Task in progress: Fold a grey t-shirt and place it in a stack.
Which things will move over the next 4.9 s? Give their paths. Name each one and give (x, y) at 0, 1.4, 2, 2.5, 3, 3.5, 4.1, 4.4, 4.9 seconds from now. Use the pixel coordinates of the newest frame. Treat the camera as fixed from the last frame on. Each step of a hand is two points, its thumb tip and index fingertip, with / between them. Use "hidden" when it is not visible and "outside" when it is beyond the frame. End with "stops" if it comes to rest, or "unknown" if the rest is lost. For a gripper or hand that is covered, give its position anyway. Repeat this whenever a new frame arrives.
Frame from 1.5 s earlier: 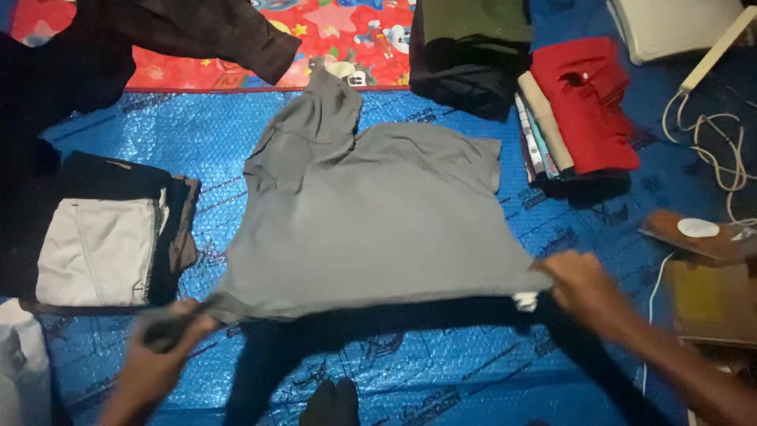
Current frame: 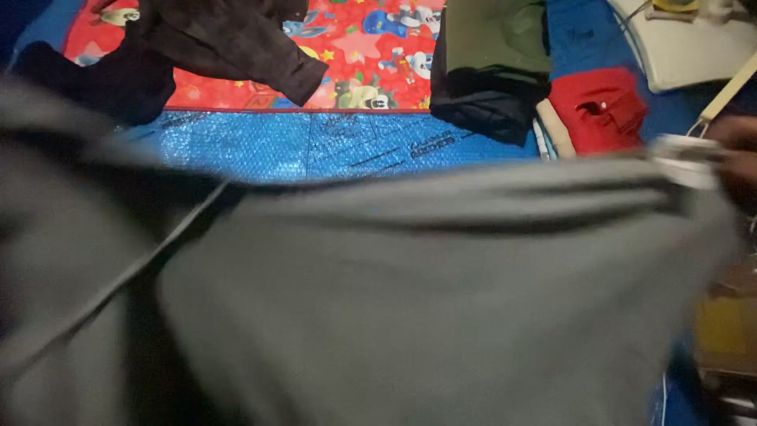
grey t-shirt: (402, 308) (399, 287) (411, 285) (416, 277) (421, 288) (422, 327) (409, 345) (406, 344) (407, 336)
right hand: (712, 187)/(699, 182) (524, 384)/(512, 359) (558, 396)/(554, 382) (567, 395)/(562, 386) (559, 402)/(555, 389) outside (526, 366)/(530, 340) (539, 315)/(542, 299) (542, 258)/(549, 252)

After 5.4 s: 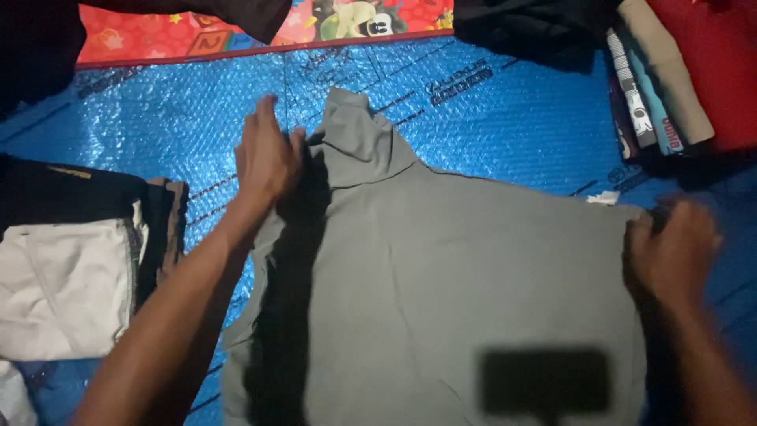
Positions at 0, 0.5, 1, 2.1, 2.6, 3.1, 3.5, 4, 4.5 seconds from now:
grey t-shirt: (432, 308) (446, 275) (447, 286) (451, 272) (444, 269) (453, 271) (451, 253) stops
left hand: (297, 134)/(268, 100) outside (249, 389)/(232, 397) outside outside (256, 363)/(300, 368) (245, 323)/(231, 299) (295, 293)/(274, 268) (268, 297)/(267, 295)
right hand: (642, 224)/(667, 220) (571, 424)/(562, 405) outside outside outside (618, 384)/(604, 379) (627, 358)/(648, 341) (606, 364)/(634, 349) (630, 368)/(656, 355)

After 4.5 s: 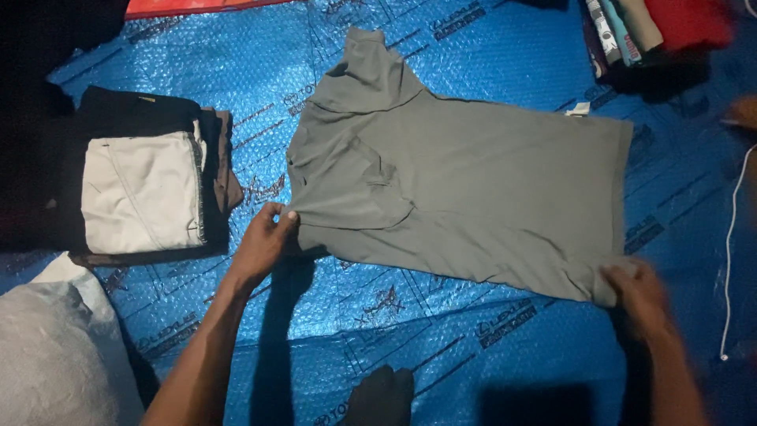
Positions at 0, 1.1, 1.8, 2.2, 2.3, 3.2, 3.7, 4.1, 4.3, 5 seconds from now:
left hand: (296, 215)/(294, 219) (289, 264)/(281, 263) (289, 269)/(273, 265) (291, 266)/(275, 262) (296, 263)/(276, 261) (312, 226)/(289, 210) (327, 178)/(321, 160) (325, 174)/(316, 174) (321, 175)/(313, 177) (310, 165)/(297, 158)
right hand: (607, 270)/(631, 263) (616, 296)/(645, 281) (624, 298)/(639, 281) (610, 290)/(627, 257) (589, 285)/(596, 252) (603, 267)/(627, 262) (458, 245)/(462, 230) (368, 214)/(376, 209) (381, 210)/(384, 202) (396, 197)/(393, 159)

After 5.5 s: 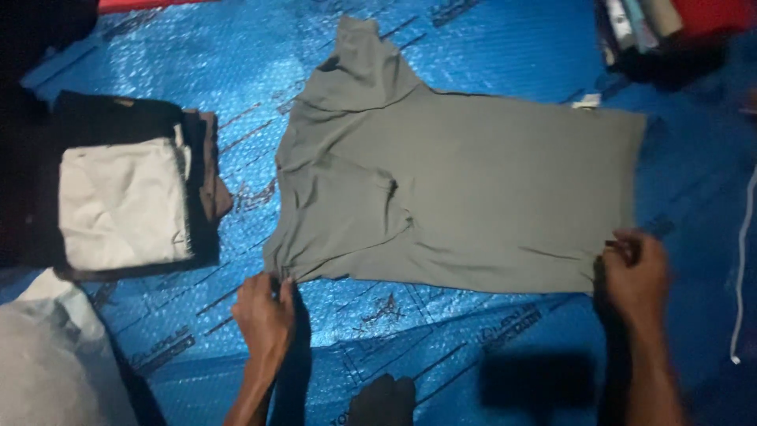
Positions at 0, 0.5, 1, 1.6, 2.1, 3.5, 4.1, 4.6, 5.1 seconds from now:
grey t-shirt: (450, 189) (441, 185) (438, 185) (437, 188) (436, 189) (438, 197) stops
left hand: (290, 280)/(273, 279) (257, 257)/(253, 256) (277, 272)/(267, 267) (273, 270)/(269, 275) (271, 271)/(265, 274) (255, 267)/(258, 270) (267, 281)/(257, 279) (321, 284)/(301, 249) (368, 240)/(377, 209)
right hand: (602, 253)/(616, 231) (605, 276)/(614, 251) (606, 288)/(620, 257) (612, 289)/(641, 253) (614, 292)/(619, 265) (620, 281)/(668, 246) (609, 294)/(667, 256) (565, 272)/(570, 257) (588, 261)/(611, 252)

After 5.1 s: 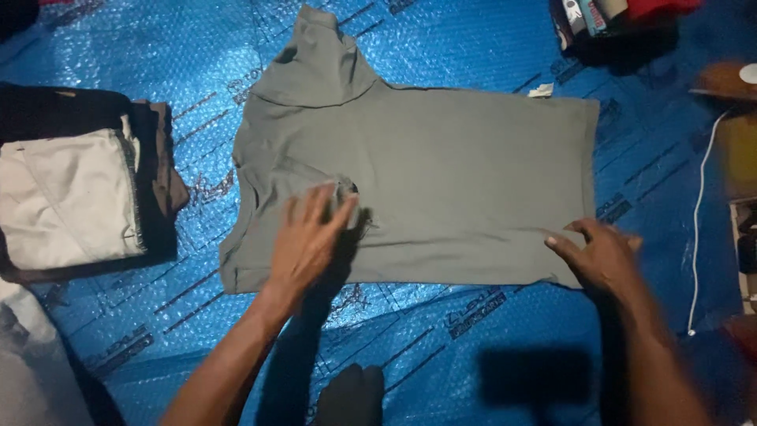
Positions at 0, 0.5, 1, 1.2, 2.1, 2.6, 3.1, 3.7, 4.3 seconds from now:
grey t-shirt: (408, 186) (399, 175) (406, 184) (407, 184) (404, 183) (391, 186) (383, 190) (386, 188) (393, 187)
left hand: (334, 228)/(342, 197) (315, 190)/(326, 172) (272, 270)/(247, 243) (283, 286)/(263, 255) (232, 276)/(224, 276) (234, 278)/(224, 276) (233, 275)/(223, 269) (229, 273)/(225, 275) (230, 284)/(218, 270)
right hand: (552, 241)/(573, 231) (585, 232)/(598, 225) (576, 265)/(621, 232) (571, 265)/(616, 230) (347, 185)/(355, 163) (289, 186)/(266, 161) (288, 183)/(284, 170) (304, 222)/(290, 214) (377, 281)/(363, 268)

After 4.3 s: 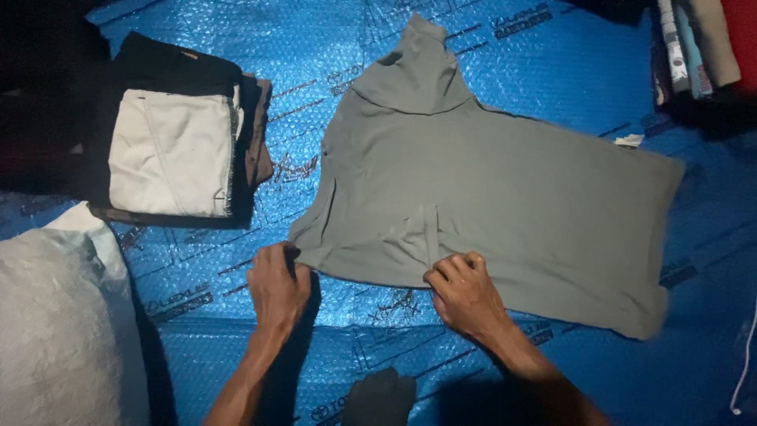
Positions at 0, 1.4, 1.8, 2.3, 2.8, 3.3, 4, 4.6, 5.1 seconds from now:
left hand: (300, 263)/(291, 247) (329, 256)/(321, 252) (327, 258)/(322, 252) (335, 260)/(324, 241) (380, 281)/(377, 242) (384, 278)/(374, 237) (385, 274)/(377, 233) (398, 271)/(392, 232) (398, 271)/(392, 232)
right hand: (438, 292)/(429, 276) (394, 268)/(396, 244) (407, 242)/(414, 224) (434, 223)/(450, 209) (449, 283)/(452, 249) (641, 302)/(676, 289) (656, 325)/(668, 332) (625, 297)/(629, 284) (645, 282)/(649, 281)

